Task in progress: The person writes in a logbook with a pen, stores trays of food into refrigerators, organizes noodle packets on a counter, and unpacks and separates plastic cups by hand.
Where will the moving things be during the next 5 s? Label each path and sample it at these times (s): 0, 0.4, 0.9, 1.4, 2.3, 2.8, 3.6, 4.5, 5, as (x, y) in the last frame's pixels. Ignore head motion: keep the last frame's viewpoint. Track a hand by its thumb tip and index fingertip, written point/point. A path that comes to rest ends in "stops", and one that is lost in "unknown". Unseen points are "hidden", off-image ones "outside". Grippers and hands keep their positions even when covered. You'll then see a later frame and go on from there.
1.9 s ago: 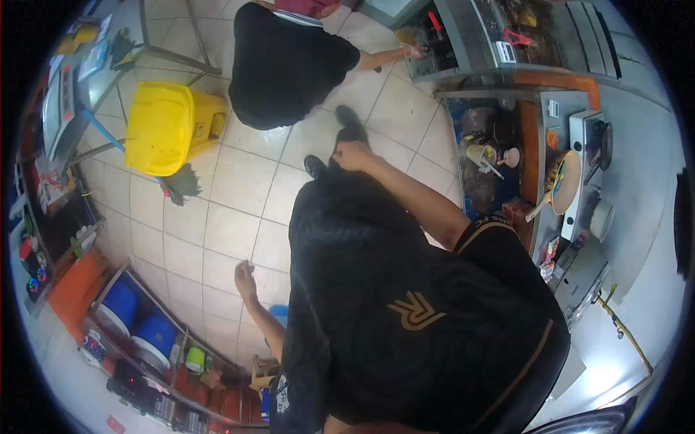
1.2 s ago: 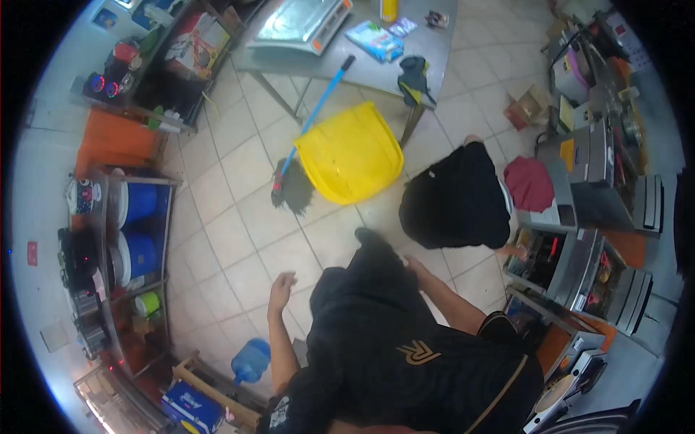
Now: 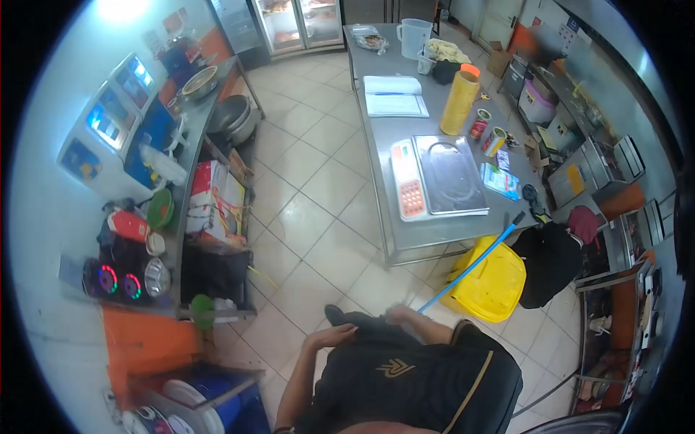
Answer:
blue ballpoint pen: hidden (386, 93) (386, 93) (386, 93) (386, 93) (386, 93) (397, 93) (360, 100) (353, 71)
white paper logbook: (394, 95) (394, 95) (394, 95) (394, 95) (394, 95) (394, 95) (394, 95) (380, 94) (379, 95)
left hand: (356, 330)/(355, 327) (331, 227)/(330, 240) (309, 121)/(305, 134) (332, 68)/(327, 77) (312, 87)/(306, 89) (340, 84)/(341, 89) (354, 111)/(365, 107) (366, 76)/(366, 75) (371, 65)/(374, 70)
right hand: (388, 316)/(392, 314) (290, 186)/(291, 190) (341, 168)/(341, 174) (329, 98)/(329, 106) (337, 136)/(336, 141) (328, 128)/(324, 133) (389, 96)/(398, 96) (362, 98)/(369, 107) (355, 74)/(367, 70)

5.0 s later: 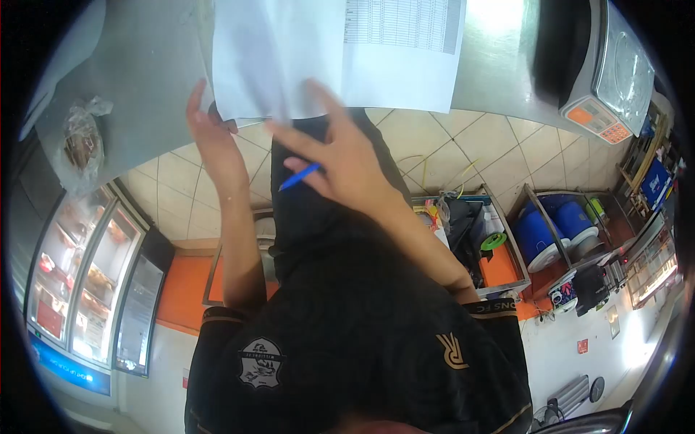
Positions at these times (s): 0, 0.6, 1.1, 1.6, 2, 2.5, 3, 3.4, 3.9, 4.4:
blue ballpoint pen: (300, 176) (361, 179) (371, 172) (370, 172) (368, 173) (366, 174) (368, 176) (369, 173) (369, 165) hidden
white paper logbook: (341, 50) (330, 38) (331, 34) (331, 36) (332, 36) (332, 34) (332, 35) (332, 26) outside (328, 1)
left hand: (203, 106)/(208, 84) (230, 95)/(208, 82) (230, 93)/(224, 87) (229, 96)/(223, 89) (229, 97)/(225, 88) (228, 99)/(222, 91) (224, 102)/(220, 95) (219, 107)/(213, 99) (236, 109)/(231, 99) (455, 99)/(450, 79)
right hand: (298, 159)/(278, 121) (368, 178)/(348, 156) (383, 180)/(374, 169) (379, 180)/(375, 172) (377, 181)/(373, 173) (378, 180)/(373, 175) (379, 183)/(376, 179) (375, 181)/(370, 177) (376, 175)/(371, 174) (378, 172)/(374, 172)

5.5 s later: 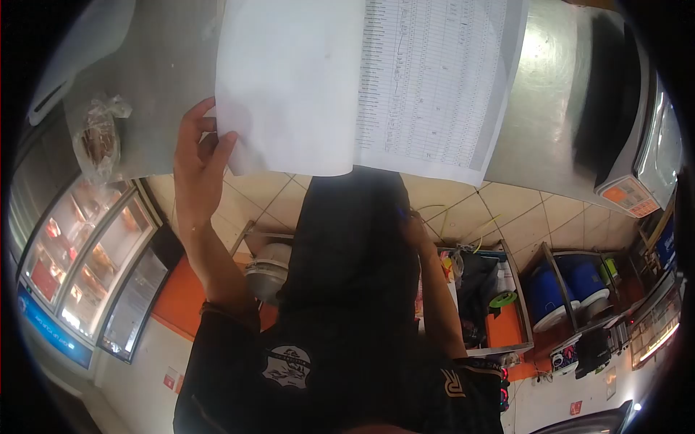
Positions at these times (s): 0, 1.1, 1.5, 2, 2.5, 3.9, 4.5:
blue ballpoint pen: (403, 215) (423, 216) (420, 219) (421, 221) (443, 219) hidden (563, 197)
white paper logbook: (359, 78) (370, 51) (366, 52) stops
left hand: (230, 133)/(216, 100) (323, 168)/(324, 119) (441, 178)/(458, 129) (456, 161)/(467, 112) (459, 144)/(479, 106) (484, 183)/(490, 156) (446, 165)/(437, 160)
right hand: (401, 220)/(399, 208) (418, 223)/(409, 214) (415, 225)/(408, 224) (414, 231)/(411, 220) (433, 216)/(425, 199) (550, 188)/(543, 171) (575, 192)/(557, 166)

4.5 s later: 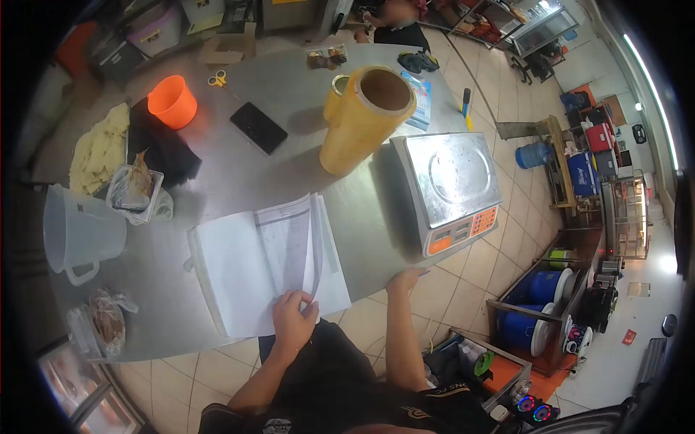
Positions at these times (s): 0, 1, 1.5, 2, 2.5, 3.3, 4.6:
left hand: (314, 304)/(309, 304) (114, 322)/(99, 324) (111, 325)/(101, 328) (241, 347)/(241, 351) (265, 358)/(267, 351) (204, 348)/(210, 337) (177, 348)/(184, 353)
right hand: (426, 264)/(410, 258) (403, 278)/(411, 267) (417, 257)/(412, 262) (411, 259)/(421, 266) (405, 262)/(416, 260) (429, 267)/(409, 271) (422, 257)/(419, 261)

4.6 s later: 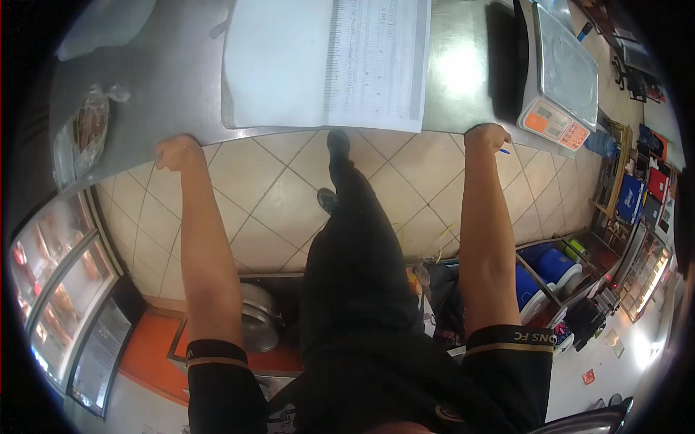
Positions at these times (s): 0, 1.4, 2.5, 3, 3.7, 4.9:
blue ballpoint pen: (503, 150) (507, 154) (506, 154) (506, 161) (504, 174) outside
white paper logbook: (329, 56) (329, 56) (329, 56) (329, 56) (333, 38) (330, 36)
left hand: (157, 150)/(165, 162) (161, 147)/(167, 160) (156, 146)/(164, 161) (154, 151)/(165, 165) outside outside
right hand: (501, 133)/(492, 140) (476, 140)/(493, 138) (507, 139)/(492, 139) (507, 131)/(493, 130) (490, 169)/(500, 156) outside

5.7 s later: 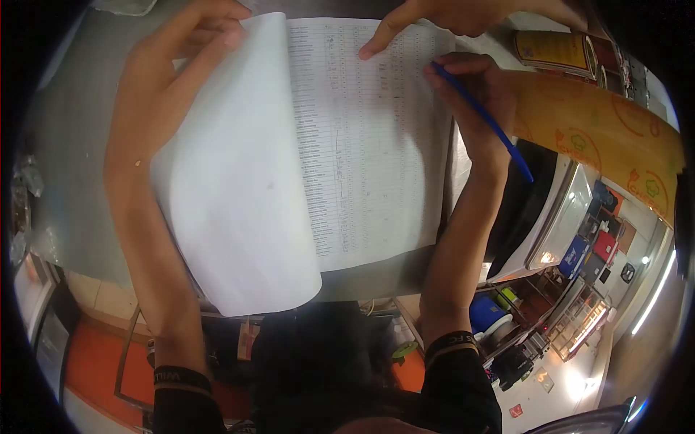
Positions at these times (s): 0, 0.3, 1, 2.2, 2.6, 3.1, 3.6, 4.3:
blue ballpoint pen: (484, 115) (489, 113) (484, 112) (469, 111) (468, 111) (473, 110) (495, 108) hidden
white paper logbook: (301, 152) (298, 154) (294, 153) (295, 148) (293, 148) (293, 144) (293, 149) (147, 376)
left hand: (237, 34)/(246, 15) (237, 39)/(244, 19) (235, 44)/(239, 26) (234, 48)/(235, 28) (232, 50)/(235, 29) (236, 46)/(241, 26) (237, 44)/(247, 23) (123, 382)/(109, 370)
right hand: (435, 79)/(449, 64) (433, 72)/(445, 64) (425, 71)/(437, 75) (409, 73)/(421, 74) (410, 73)/(421, 75) (414, 73)/(425, 77) (439, 67)/(453, 70) (173, 365)/(142, 358)

